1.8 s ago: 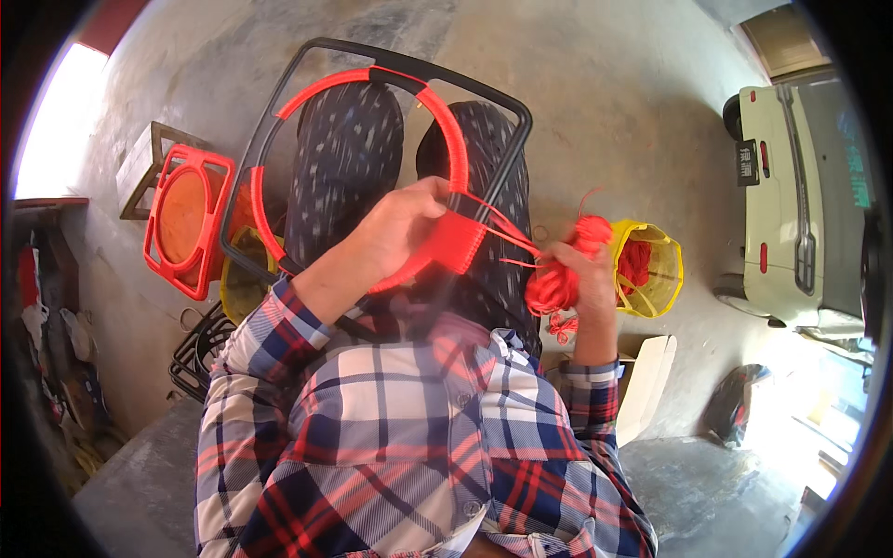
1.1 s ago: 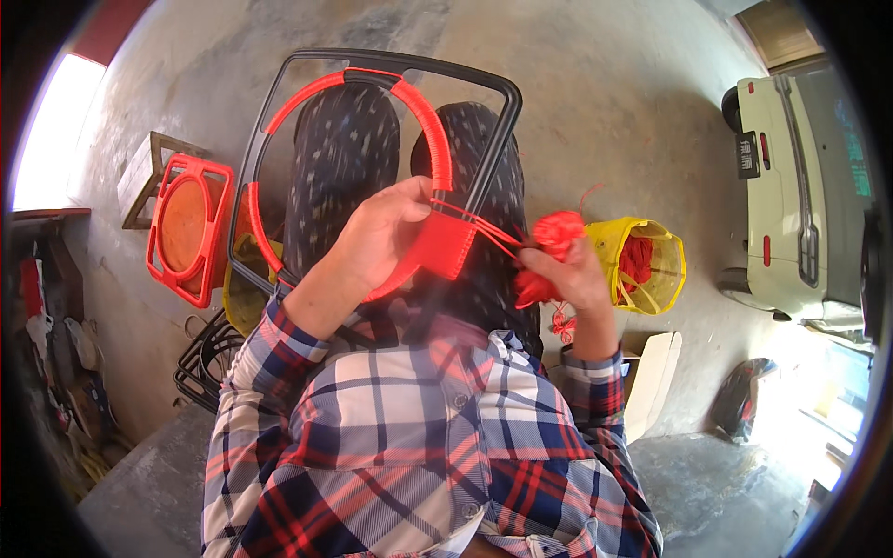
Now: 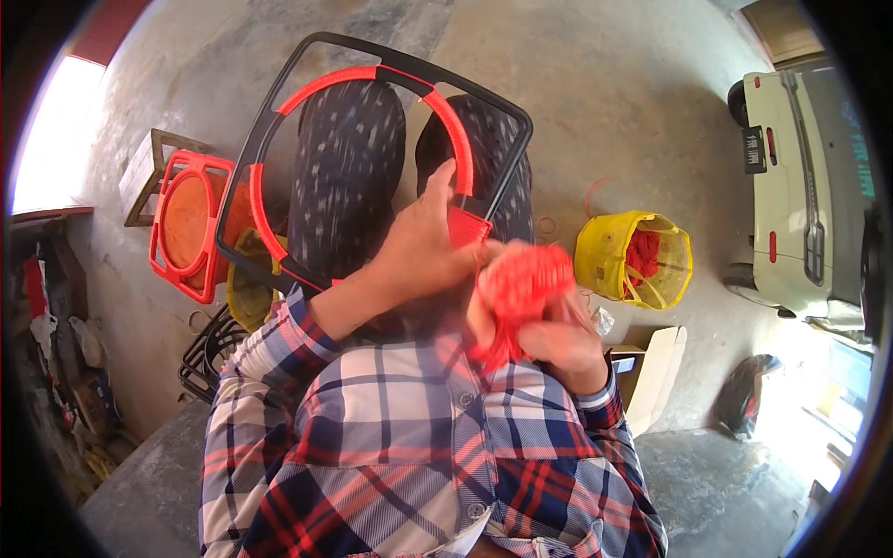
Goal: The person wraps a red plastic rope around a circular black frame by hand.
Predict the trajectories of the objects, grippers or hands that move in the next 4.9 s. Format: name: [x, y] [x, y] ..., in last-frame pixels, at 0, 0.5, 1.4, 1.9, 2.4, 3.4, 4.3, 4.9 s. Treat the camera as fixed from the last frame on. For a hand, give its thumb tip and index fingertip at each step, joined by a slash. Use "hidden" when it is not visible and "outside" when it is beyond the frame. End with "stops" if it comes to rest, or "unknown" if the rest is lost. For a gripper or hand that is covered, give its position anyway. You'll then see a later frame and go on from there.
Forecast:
bundle of red plastic rope: [519, 296] [494, 263] [516, 208] [537, 242] [679, 285] [618, 289] [430, 150] [693, 279]
left hand: [482, 226]/[464, 178] [427, 165]/[468, 184] [419, 174]/[432, 195] [454, 179]/[470, 173] [448, 190]/[484, 188] [437, 198]/[470, 186] [427, 206]/[446, 174] [444, 200]/[470, 191]
right hand: [516, 335]/[495, 290] [492, 236]/[487, 198] [557, 206]/[560, 185] [560, 269]/[558, 254] [705, 280]/[700, 274] [609, 276]/[611, 277] [518, 193]/[537, 177] [723, 291]/[722, 277]

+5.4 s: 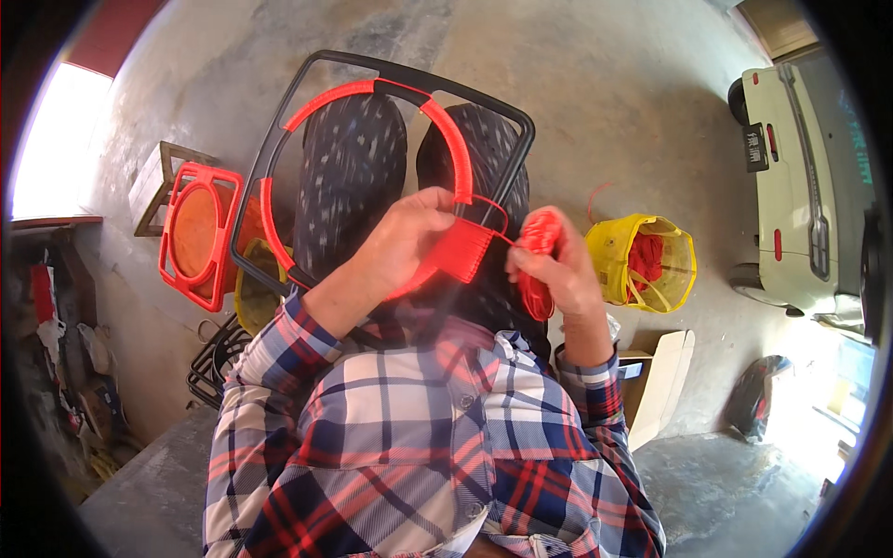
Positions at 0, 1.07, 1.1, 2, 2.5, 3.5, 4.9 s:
bundle of red plastic rope: [539, 259] [483, 224] [479, 222] [677, 260] [543, 256] [591, 247] [691, 290]
left hand: [449, 217]/[470, 203] [429, 180]/[457, 187] [424, 182]/[449, 186] [420, 173]/[440, 171] [425, 181]/[466, 175] [441, 195]/[468, 194] [443, 200]/[465, 187]
right hand: [523, 251]/[527, 229] [508, 219]/[509, 184] [510, 214]/[515, 181] [721, 249]/[707, 230] [522, 240]/[517, 242] [590, 214]/[590, 205] [719, 259]/[705, 240]

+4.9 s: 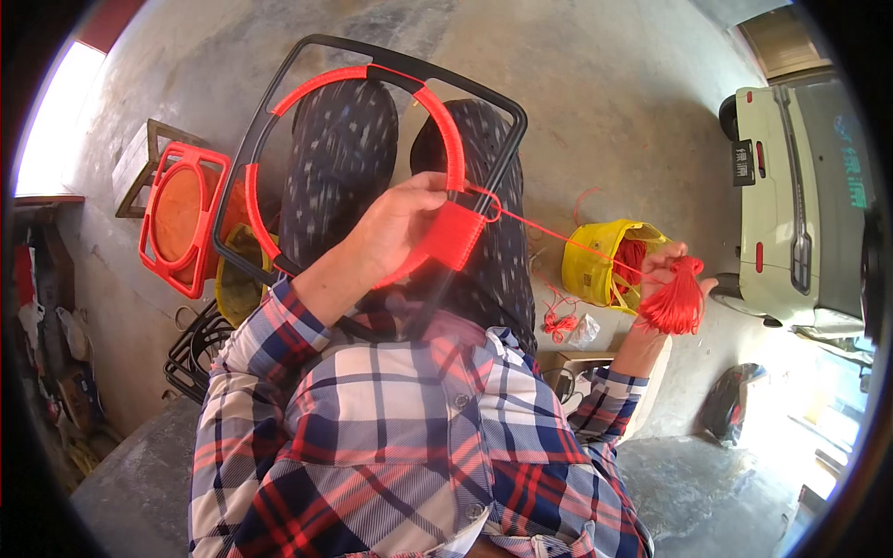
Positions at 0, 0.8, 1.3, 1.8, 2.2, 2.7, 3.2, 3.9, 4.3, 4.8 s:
bundle of red plastic rope: [675, 297] [578, 249] [636, 275] [584, 276] [493, 248] [543, 262] [648, 286] [503, 282] [476, 232] [488, 173]
left hand: [442, 194]/[464, 182] [450, 202]/[459, 204] [451, 194]/[461, 196] [442, 192]/[455, 194] [445, 192]/[456, 190] [444, 196]/[447, 199] [452, 204]/[450, 209] [420, 169]/[462, 192] [419, 178]/[434, 178] [455, 211]/[444, 182]
right hand: [705, 270]/[692, 250] [592, 225]/[603, 182] [663, 259]/[658, 236] [573, 257]/[590, 235] [458, 269]/[494, 218] [524, 247]/[531, 218] [662, 259]/[659, 259] [491, 277]/[488, 234] [521, 200]/[550, 149] [495, 181]/[499, 147]

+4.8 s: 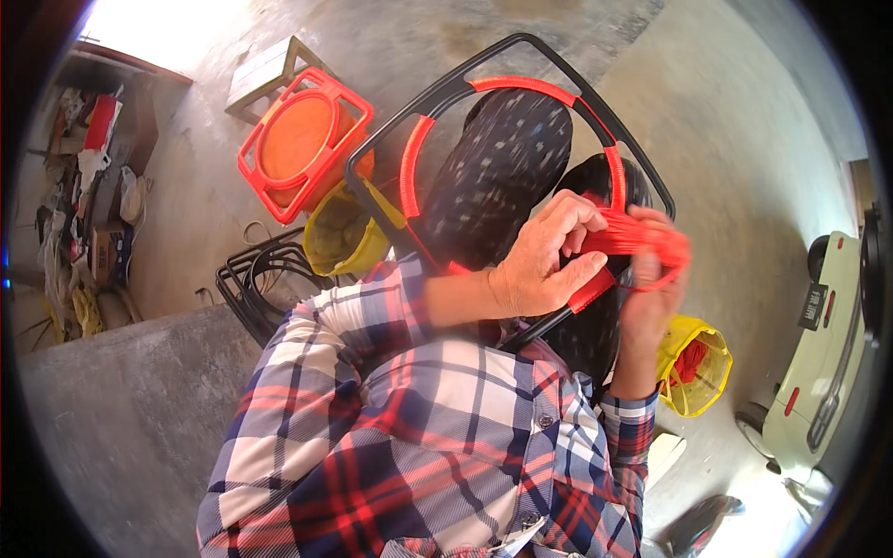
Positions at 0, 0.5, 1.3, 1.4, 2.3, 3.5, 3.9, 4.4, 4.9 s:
bundle of red plastic rope: [635, 240] [680, 366] [620, 359] [638, 357] [645, 371] [586, 195] [625, 260] [700, 364] [663, 334]
left hand: [597, 260]/[596, 231] [583, 203]/[593, 214] [574, 241]/[604, 250] [574, 241]/[601, 250] [574, 235]/[598, 243] [563, 248]/[591, 229] [577, 241]/[597, 247] [583, 243]/[602, 233] [579, 257]/[585, 256]
right hand: [638, 249]/[650, 221] [690, 346]/[683, 337] [604, 354]/[608, 339] [627, 343]/[633, 338] [658, 351]/[660, 352] [598, 277]/[613, 259] [643, 311]/[651, 295] [724, 350]/[723, 335] [656, 317]/[667, 312]

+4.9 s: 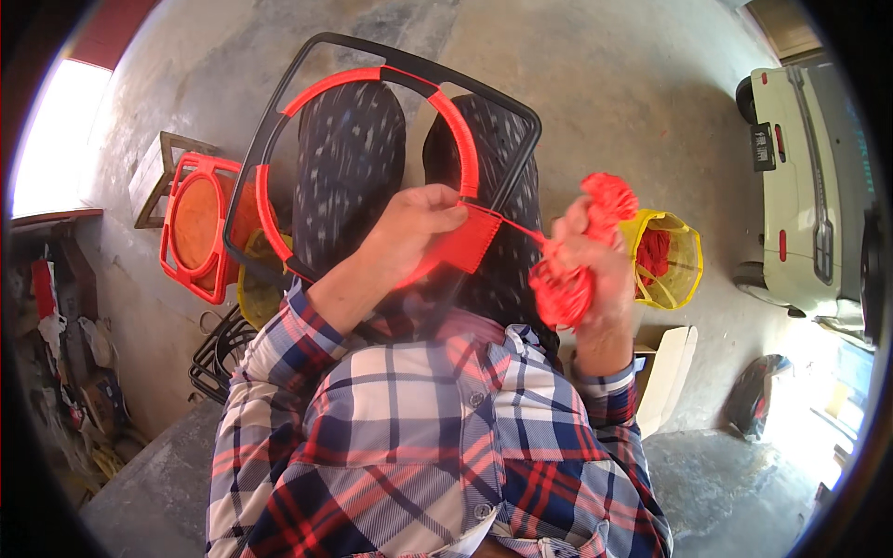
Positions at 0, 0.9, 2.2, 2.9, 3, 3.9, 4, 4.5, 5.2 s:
bundle of red plastic rope: [582, 251] [510, 231] [549, 238] [560, 255] [557, 265] [461, 183] [458, 170] [435, 162] [562, 241]
left hand: [462, 213]/[469, 209] [447, 176]/[477, 184] [446, 183]/[478, 191] [449, 199]/[475, 195] [447, 199]/[471, 192] [421, 172]/[441, 146] [430, 192]/[442, 161] [441, 207]/[468, 187] [455, 204]/[475, 187]
right hand: [564, 238]/[576, 226] [515, 223]/[515, 196] [523, 226]/[526, 213] [539, 238]/[549, 246] [534, 249]/[545, 258] [475, 194]/[473, 158] [476, 169]/[481, 140] [493, 214]/[507, 182] [571, 219]/[570, 210]

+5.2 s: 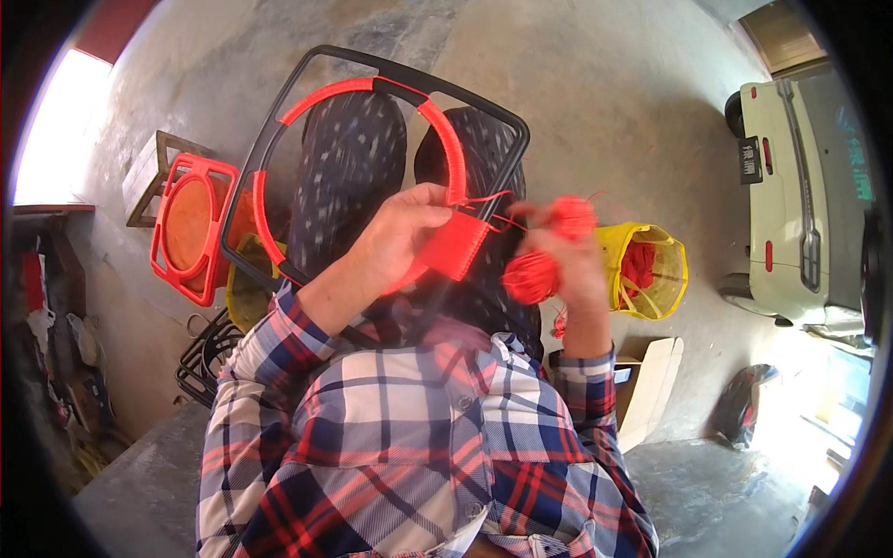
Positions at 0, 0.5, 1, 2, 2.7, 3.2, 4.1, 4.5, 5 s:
bundle of red plastic rope: [548, 251] [638, 276] [538, 398] [468, 200] [637, 245] [536, 251] [563, 248] [473, 167] [444, 176]
left hand: [444, 214]/[464, 197] [449, 218]/[460, 207] [473, 225]/[448, 173] [413, 177]/[430, 178] [418, 176]/[435, 181] [426, 194]/[457, 196] [440, 204]/[460, 198] [420, 203]/[433, 175] [440, 221]/[462, 200]
right hand: [557, 230]/[557, 221] [630, 250]/[634, 258] [574, 414]/[515, 370] [519, 207]/[523, 180] [678, 228]/[669, 206] [515, 234]/[514, 220] [560, 222]/[561, 214] [488, 187]/[499, 159] [494, 230]/[505, 202]

